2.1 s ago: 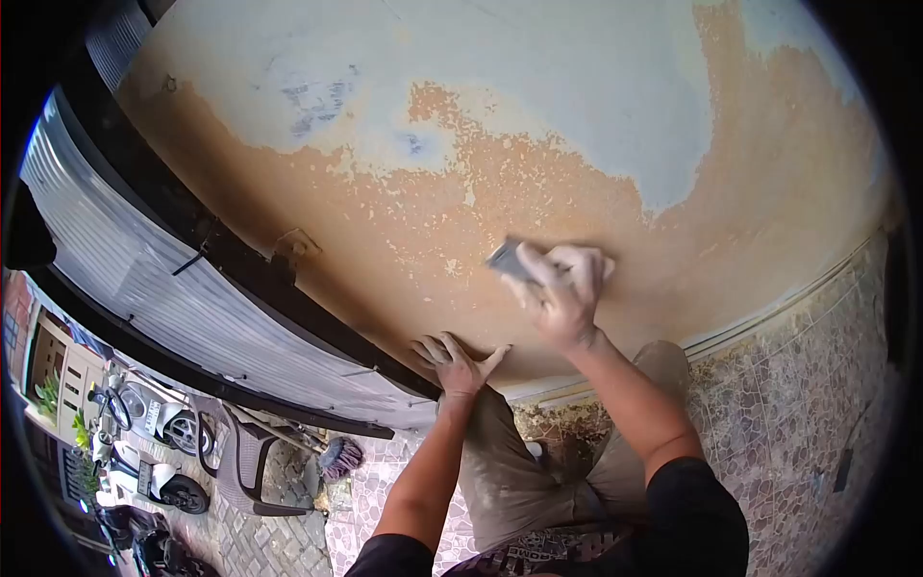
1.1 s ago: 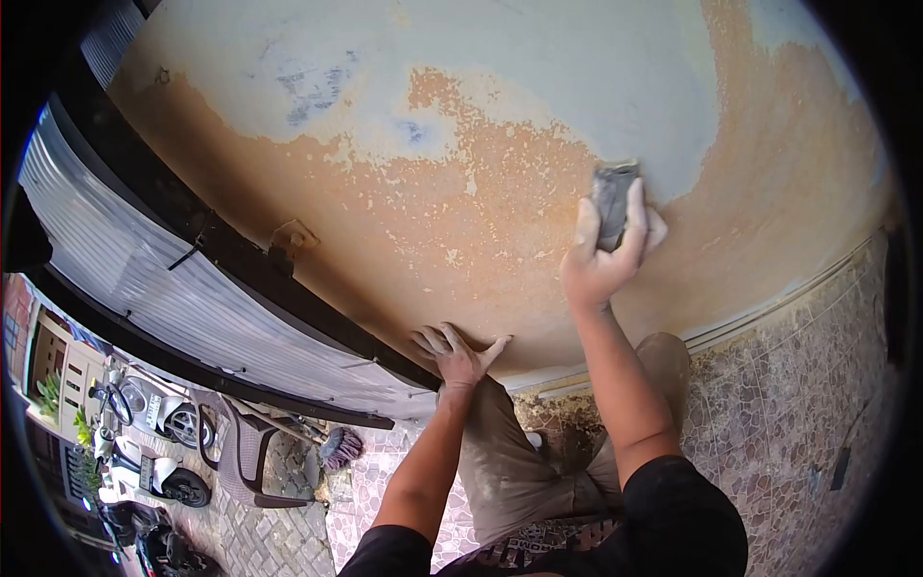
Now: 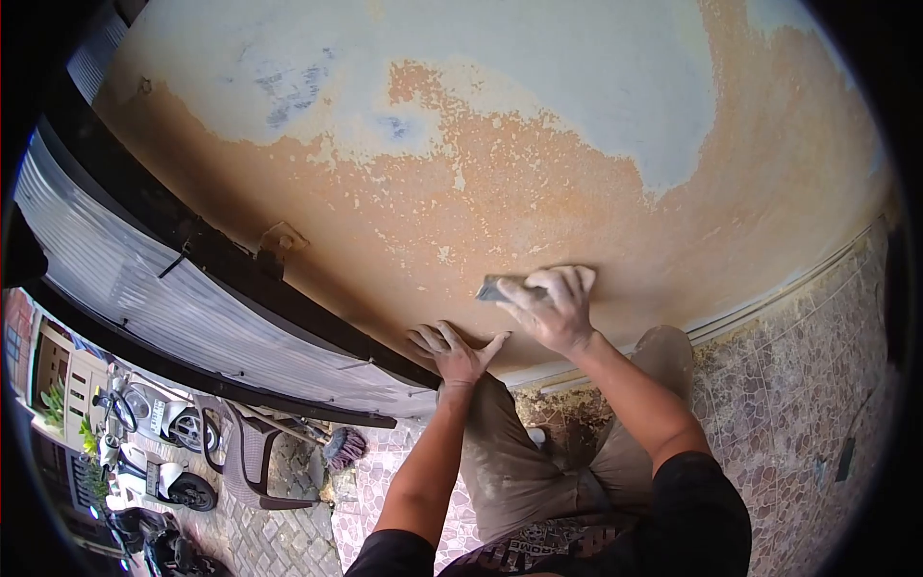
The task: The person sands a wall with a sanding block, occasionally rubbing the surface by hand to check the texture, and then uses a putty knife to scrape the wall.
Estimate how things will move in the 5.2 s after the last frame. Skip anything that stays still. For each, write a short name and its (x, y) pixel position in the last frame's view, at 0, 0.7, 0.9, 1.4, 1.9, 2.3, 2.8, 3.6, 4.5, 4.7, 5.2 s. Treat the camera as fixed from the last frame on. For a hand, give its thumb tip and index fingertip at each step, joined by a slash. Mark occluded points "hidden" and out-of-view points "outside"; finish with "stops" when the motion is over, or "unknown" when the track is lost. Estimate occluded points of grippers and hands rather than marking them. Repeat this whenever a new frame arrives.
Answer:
wooden sanding block wrapped in dark sandpaper: (516, 290) (548, 262) (553, 255) (639, 250) (669, 264) (648, 274) (679, 252) (571, 381) (580, 384) (581, 386) (504, 361)
right hand: (509, 300)/(507, 280) (526, 272)/(547, 251) (531, 264)/(549, 237) (617, 249)/(655, 235) (636, 252)/(668, 248) (629, 269)/(663, 264) (665, 241)/(691, 242) (572, 358)/(567, 348) (580, 356)/(557, 366) (580, 359)/(558, 369) (561, 366)/(548, 372)

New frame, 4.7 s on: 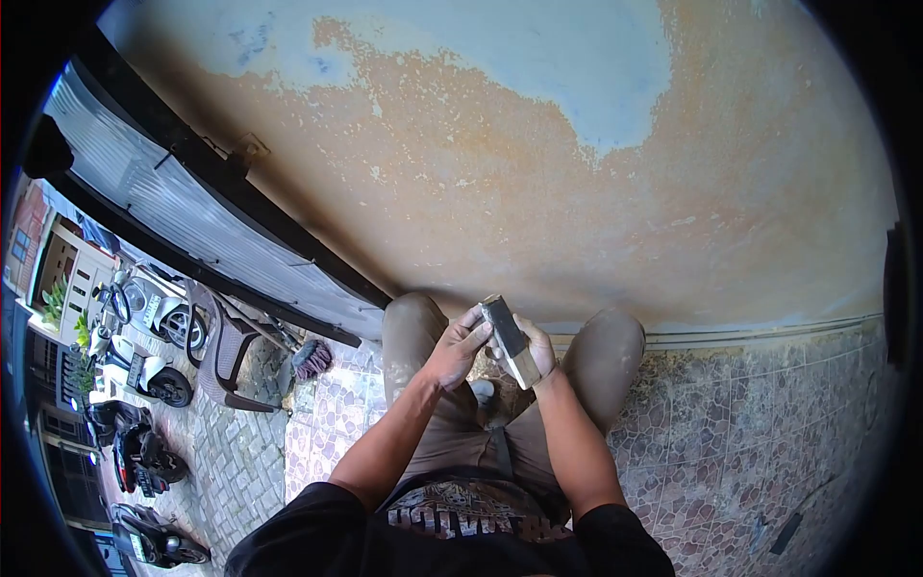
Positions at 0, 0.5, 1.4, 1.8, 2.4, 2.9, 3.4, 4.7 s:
wooden sanding block wrapped in dark sandpaper: (509, 339) (432, 290) (359, 145) (326, 160) (448, 197) (391, 185) (358, 182) (308, 162)
left hand: (491, 323)/(501, 305) (429, 283)/(419, 258) (389, 144)/(358, 114) (352, 153)/(315, 136) (472, 210)/(478, 182) (411, 184)/(384, 159) (386, 184)/(358, 164) (331, 163)/(292, 147)
right hand: (519, 313)/(493, 317) (498, 315)/(487, 319) (513, 308)/(501, 313) (505, 311)/(494, 317) (524, 135)/(559, 71) (541, 146)/(563, 88) (540, 151)/(560, 95) (544, 151)/(565, 97)

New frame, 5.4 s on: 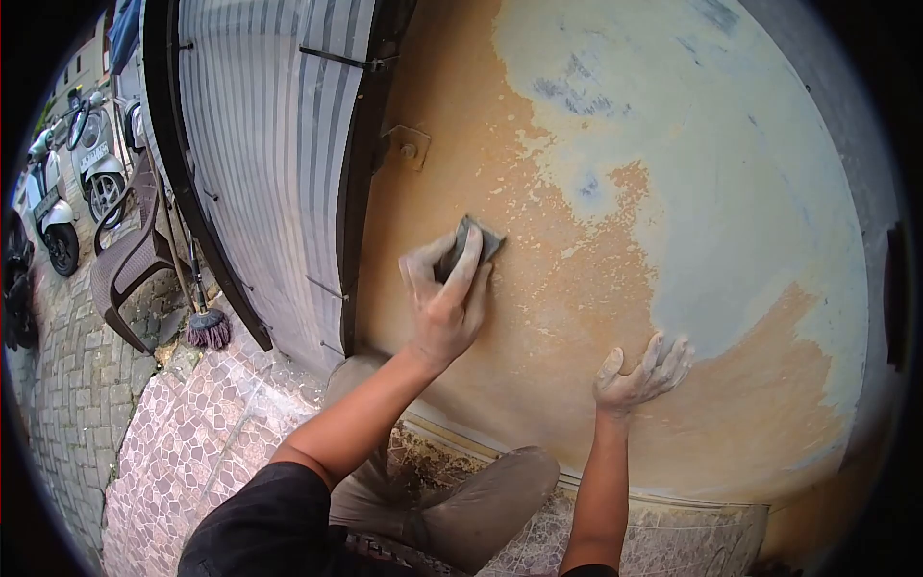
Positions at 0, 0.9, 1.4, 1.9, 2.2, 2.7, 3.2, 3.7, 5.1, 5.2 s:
wooden sanding block wrapped in dark sandpaper: (461, 254) (500, 300) (467, 287) (469, 256) (435, 284) (419, 283) (408, 265) (395, 278) (402, 297) (405, 265)
left hand: (482, 267)/(480, 231) (493, 320)/(522, 297) (475, 303)/(486, 276) (482, 277)/(490, 249) (448, 293)/(448, 278) (434, 291)/(425, 275) (421, 276)/(413, 256) (415, 294)/(395, 266) (415, 311)/(400, 282) (424, 286)/(408, 251)

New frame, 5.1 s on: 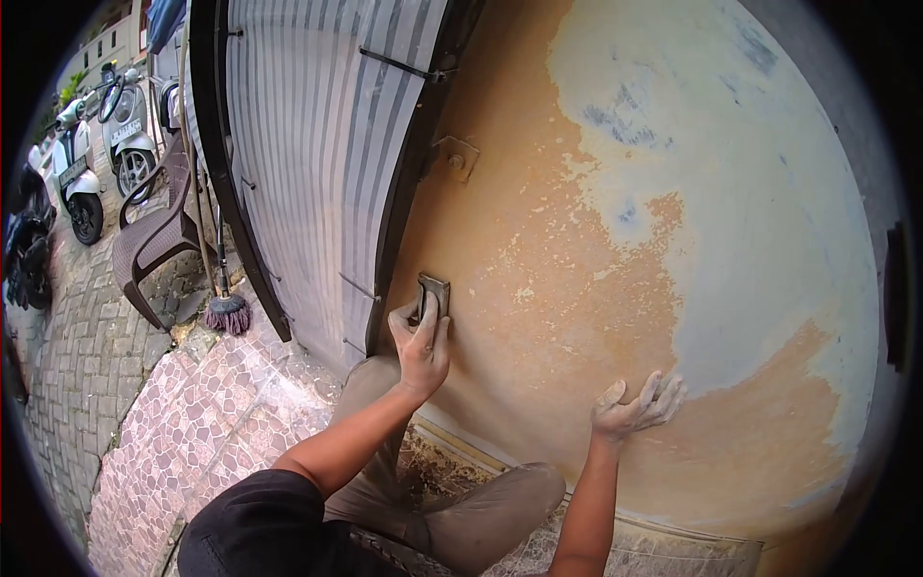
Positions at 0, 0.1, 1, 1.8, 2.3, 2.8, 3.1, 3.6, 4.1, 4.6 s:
wooden sanding block wrapped in dark sandpaper: (431, 303) (438, 272) (426, 322) (504, 200) (494, 204) (517, 221) (536, 330) (543, 346) (575, 345) (567, 312)
left hand: (442, 318)/(431, 288) (455, 294)/(443, 259) (441, 339)/(428, 311) (521, 219)/(517, 188) (507, 219)/(500, 186) (529, 239)/(538, 208) (535, 348)/(563, 340) (537, 365)/(568, 356) (558, 355)/(597, 353) (549, 327)/(585, 322)
right hand: (624, 383)/(661, 372) (623, 382)/(660, 370) (625, 382)/(662, 371) (620, 383)/(656, 370) (619, 384)/(654, 372) (618, 384)/(653, 374) (616, 385)/(651, 374) (610, 388)/(643, 375) (608, 389)/(639, 375) (598, 393)/(630, 380)

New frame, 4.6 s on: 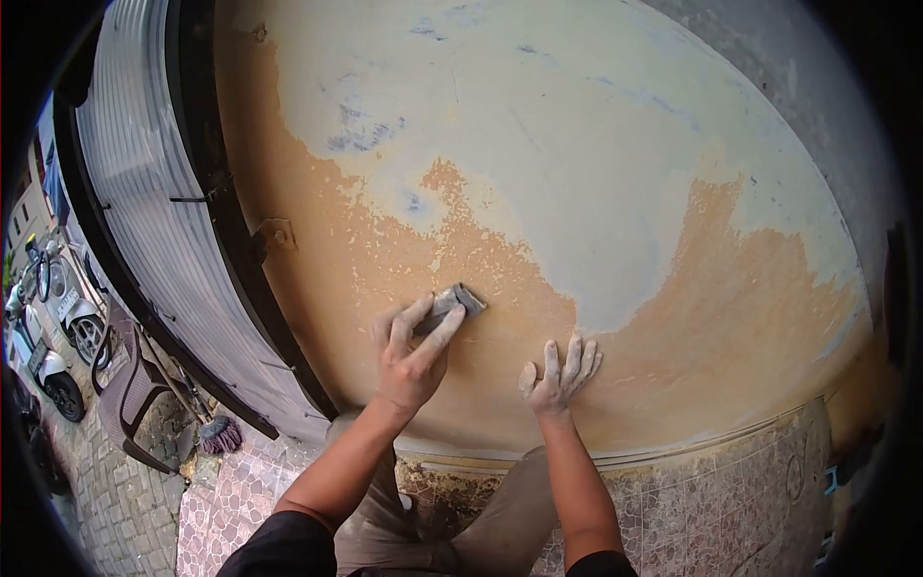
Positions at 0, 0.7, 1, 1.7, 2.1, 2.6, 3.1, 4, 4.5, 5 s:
wooden sanding block wrapped in dark sandpaper: (441, 309) (365, 235) (394, 254) (442, 425) (433, 452) (459, 451) (484, 446) (532, 411) (532, 282) (514, 272)
left hand: (436, 329)/(457, 310) (392, 249)/(377, 218) (411, 273)/(403, 244) (433, 415)/(440, 392) (414, 434)/(432, 421) (416, 430)/(416, 415) (442, 163)/(464, 82) (465, 207)/(520, 117) (483, 65)/outside outside
right hand: (530, 364)/(553, 338) (530, 368)/(548, 341) (527, 370)/(547, 342) (466, 419)/(463, 393) (455, 432)/(447, 396) (483, 432)/(478, 394) (517, 425)/(504, 390) (549, 394)/(563, 356) (500, 270)/(540, 244) (484, 251)/(527, 226)

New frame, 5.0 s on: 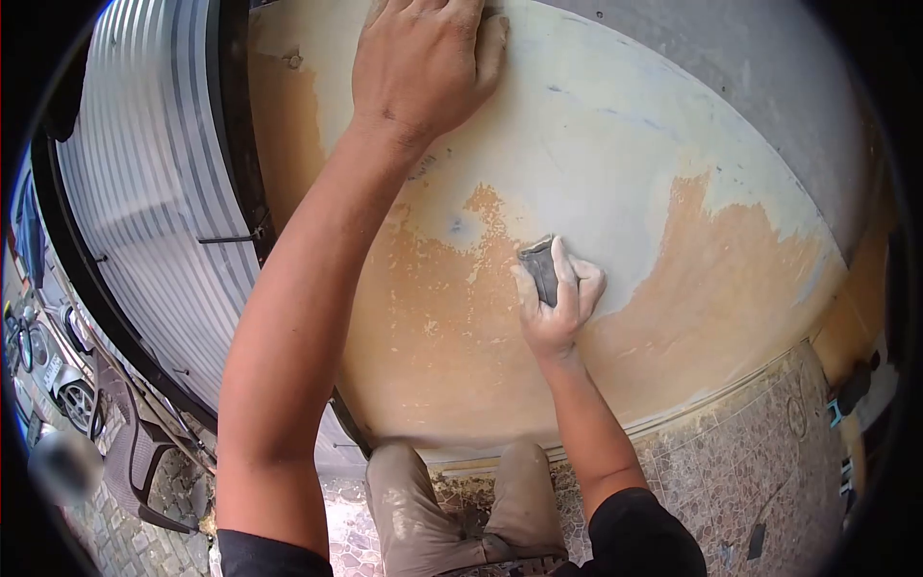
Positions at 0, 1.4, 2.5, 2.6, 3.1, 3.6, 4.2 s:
wooden sanding block wrapped in dark sandpaper: (545, 274) (489, 181) (525, 348) (534, 346) (494, 358) (493, 375) (514, 369)
left hand: (497, 15)/outside (491, 18)/outside (498, 26)/outside (497, 44)/outside (459, 295)/(447, 246) (430, 390)/(414, 362) (433, 398)/(413, 372)
right hand: (514, 260)/(552, 234) (467, 179)/(486, 133) (497, 350)/(516, 330) (509, 350)/(528, 328) (473, 363)/(489, 343) (469, 380)/(485, 360) (489, 368)/(510, 351)

